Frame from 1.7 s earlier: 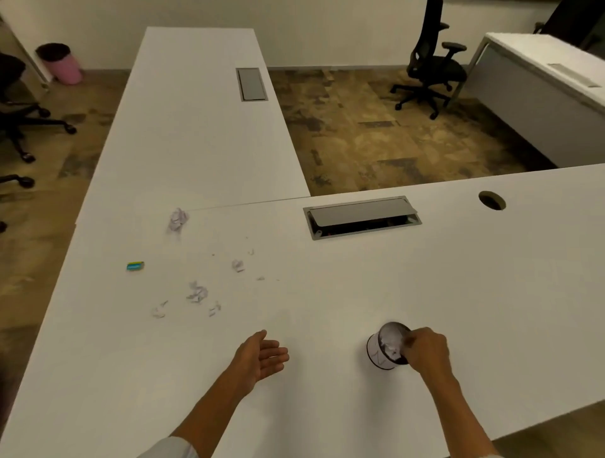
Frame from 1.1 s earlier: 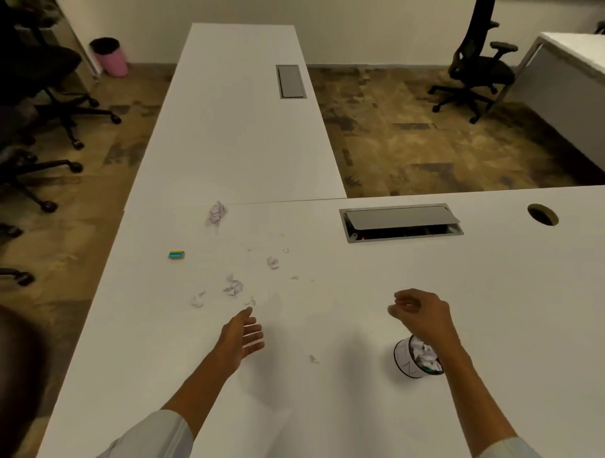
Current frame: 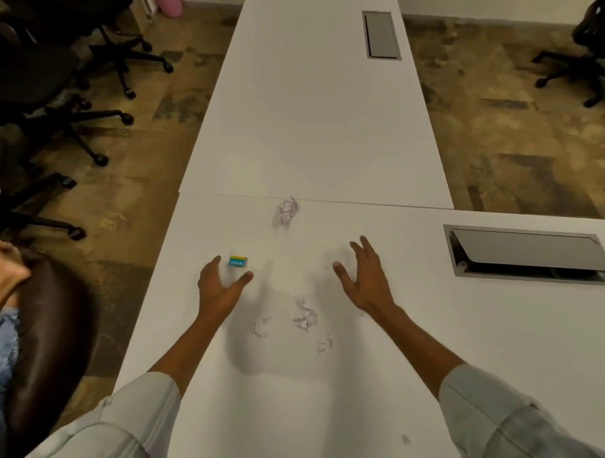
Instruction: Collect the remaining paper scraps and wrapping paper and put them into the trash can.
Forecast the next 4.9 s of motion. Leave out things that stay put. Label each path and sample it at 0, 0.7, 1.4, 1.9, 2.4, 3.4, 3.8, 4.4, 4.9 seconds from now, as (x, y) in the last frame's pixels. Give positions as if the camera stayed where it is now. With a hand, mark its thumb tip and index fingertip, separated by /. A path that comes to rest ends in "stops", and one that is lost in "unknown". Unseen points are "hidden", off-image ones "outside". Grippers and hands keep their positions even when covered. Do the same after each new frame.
large crumpled white paper: (286, 211) (281, 247) (327, 343) (327, 343) (332, 343) outside outside outside outside
blue, green and yellow wrapper: (238, 262) (243, 265) (289, 342) (284, 341) (284, 341) (283, 355) (297, 363) (314, 424) outside
medium crumpled paper scrap: (305, 317) (305, 317) (324, 367) (322, 367) (321, 377) outside outside hidden hidden
left hand: (250, 272)/(219, 257) (274, 300)/(247, 259) (323, 368)/(281, 315) (350, 297)/(321, 259) (349, 349)/(331, 312) (302, 374)/(265, 335) (325, 426)/(298, 343) outside/(321, 420) outside
right hand: (337, 263)/(354, 242) (274, 251)/(278, 232) (358, 274)/(375, 253) (352, 282)/(358, 261) (340, 343)/(336, 311) outside/(412, 428) (384, 362)/(391, 329) outside/(332, 423) outside

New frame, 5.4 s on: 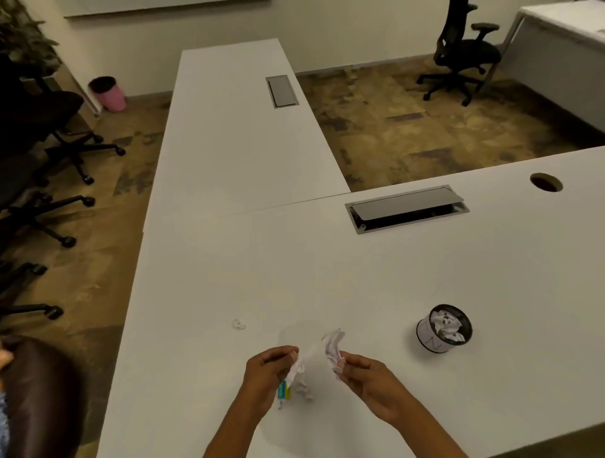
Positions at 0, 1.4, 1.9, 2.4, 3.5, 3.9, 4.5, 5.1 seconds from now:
large crumpled white paper: (333, 348) (445, 320) (440, 322) (448, 316) stops
blue, green and yellow wrapper: (284, 390) (284, 390) (284, 390) (284, 390) (284, 390) (284, 390) (291, 378) (319, 390)
left hand: (293, 361)/(295, 353) (426, 299)/(431, 302) (403, 282)/(419, 292) (336, 306)/(350, 316) (307, 405)/(280, 370) (265, 361)/(279, 373) (254, 355)/(229, 317) (240, 419)/(256, 394)
right hand: (339, 368)/(332, 359) (457, 330)/(444, 321) (456, 331)/(443, 318) (473, 310)/(468, 312) (457, 321)/(459, 314) (351, 381)/(355, 350) (286, 396)/(277, 367) (318, 407)/(311, 393)

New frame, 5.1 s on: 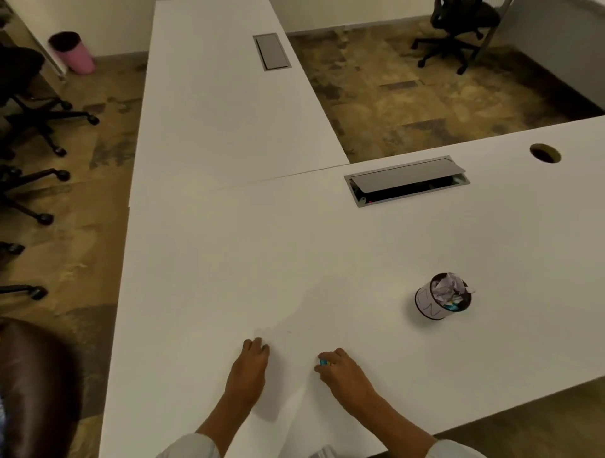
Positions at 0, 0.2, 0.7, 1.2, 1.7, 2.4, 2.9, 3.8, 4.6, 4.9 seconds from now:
blue, green and yellow wrapper: (324, 362) (330, 351) (455, 293) (470, 278) (463, 288) (455, 300) stops
left hand: (246, 393)/(261, 369) (252, 391)/(262, 386) (360, 323)/(365, 320) (446, 276)/(455, 282) (416, 245)/(439, 277) (279, 304)/(299, 317) (273, 371)/(263, 345) (269, 359)/(280, 351) (385, 308)/(393, 309) (449, 286)/(448, 280)
right hand: (323, 378)/(316, 365) (328, 356)/(329, 346) (464, 299)/(452, 289) (468, 279)/(472, 271) (462, 292)/(452, 286) (469, 295)/(462, 287) (345, 368)/(346, 336) (403, 344)/(405, 337) (490, 325)/(490, 315) (463, 316)/(461, 305)

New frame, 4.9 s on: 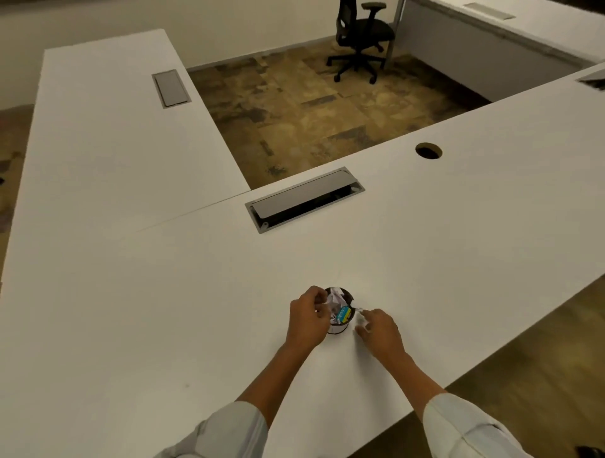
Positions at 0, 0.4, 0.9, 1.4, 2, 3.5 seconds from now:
left hand: (328, 304)/(327, 299) (283, 340)/(267, 316) (197, 394)/(186, 380) (190, 400)/(182, 387) (235, 362)/(240, 364) (267, 335)/(274, 326)
right hand: (359, 326)/(360, 315) (370, 323)/(367, 326) (362, 314)/(362, 308) (340, 373)/(337, 366) (354, 376)/(351, 369) (350, 319)/(350, 312)

